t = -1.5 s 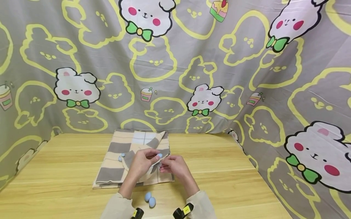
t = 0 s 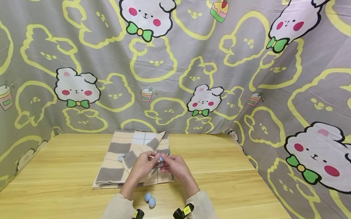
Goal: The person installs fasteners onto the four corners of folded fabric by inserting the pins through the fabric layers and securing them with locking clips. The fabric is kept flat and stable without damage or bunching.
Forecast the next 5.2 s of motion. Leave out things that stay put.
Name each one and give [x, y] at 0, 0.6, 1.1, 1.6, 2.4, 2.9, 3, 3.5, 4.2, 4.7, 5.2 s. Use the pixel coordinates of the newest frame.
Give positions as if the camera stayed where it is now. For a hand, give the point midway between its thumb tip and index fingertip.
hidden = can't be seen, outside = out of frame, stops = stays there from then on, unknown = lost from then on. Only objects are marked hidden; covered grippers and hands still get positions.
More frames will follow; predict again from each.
blue fastener cap: [161, 159] [161, 158] [161, 159] [158, 158] [127, 149] [127, 153] stops
left hand: [159, 157] [162, 164] [160, 167] [156, 163] [124, 156] [122, 158] [122, 158] [122, 156] [142, 158] [159, 172] [160, 176]
right hand: [160, 159] [161, 159] [161, 159] [162, 159] [164, 160] [163, 161] [163, 161] [163, 164] [166, 181] [167, 178] [166, 171]

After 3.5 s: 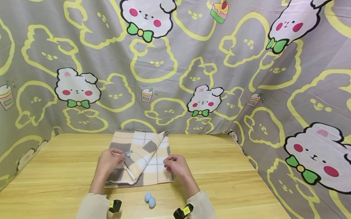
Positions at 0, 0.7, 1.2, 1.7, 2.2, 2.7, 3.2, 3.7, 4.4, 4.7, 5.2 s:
left hand: [122, 156] [142, 158] [159, 172] [160, 176] [157, 171] [161, 166] [158, 165] [156, 164] [156, 165] [156, 164] [156, 162]
right hand: [163, 164] [166, 181] [167, 179] [166, 171] [168, 166] [165, 162] [171, 158] [177, 168] [180, 168] [177, 164] [170, 166]

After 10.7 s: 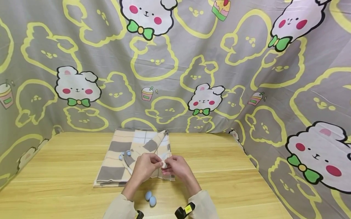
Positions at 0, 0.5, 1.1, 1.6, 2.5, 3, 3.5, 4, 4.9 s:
blue fastener cap: [149, 195] [149, 195] [149, 195] [149, 195] [148, 196] [151, 176] [154, 159] [159, 155] [159, 156]
left hand: [162, 165] [162, 166] [161, 165] [155, 171] [150, 194] [152, 177] [155, 159] [157, 154] [158, 156]

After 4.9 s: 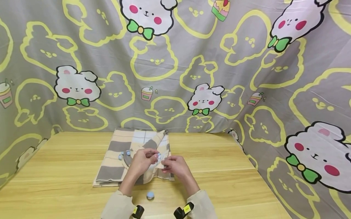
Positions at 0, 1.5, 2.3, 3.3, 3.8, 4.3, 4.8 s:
blue fastener cap: [159, 156] [162, 158] [162, 158] [162, 159] [162, 159] [151, 151] [130, 147]
left hand: [158, 156] [159, 155] [160, 158] [161, 168] [157, 167] [148, 157] [128, 153]

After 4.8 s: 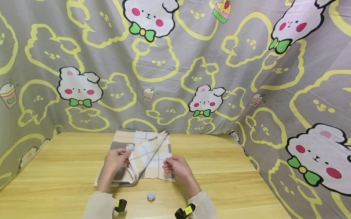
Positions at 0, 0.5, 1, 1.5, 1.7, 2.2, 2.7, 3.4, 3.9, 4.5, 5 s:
blue fastener cap: [132, 148] [138, 153] stops
left hand: [129, 153] [130, 157] [131, 156] [153, 164] [157, 172] [158, 176] [161, 173] [157, 167] [163, 169] [163, 168] [160, 164]
right hand: [164, 163] [164, 162] [165, 163] [165, 169] [167, 176] [169, 178] [168, 172] [167, 170] [168, 163] [166, 163] [174, 164]

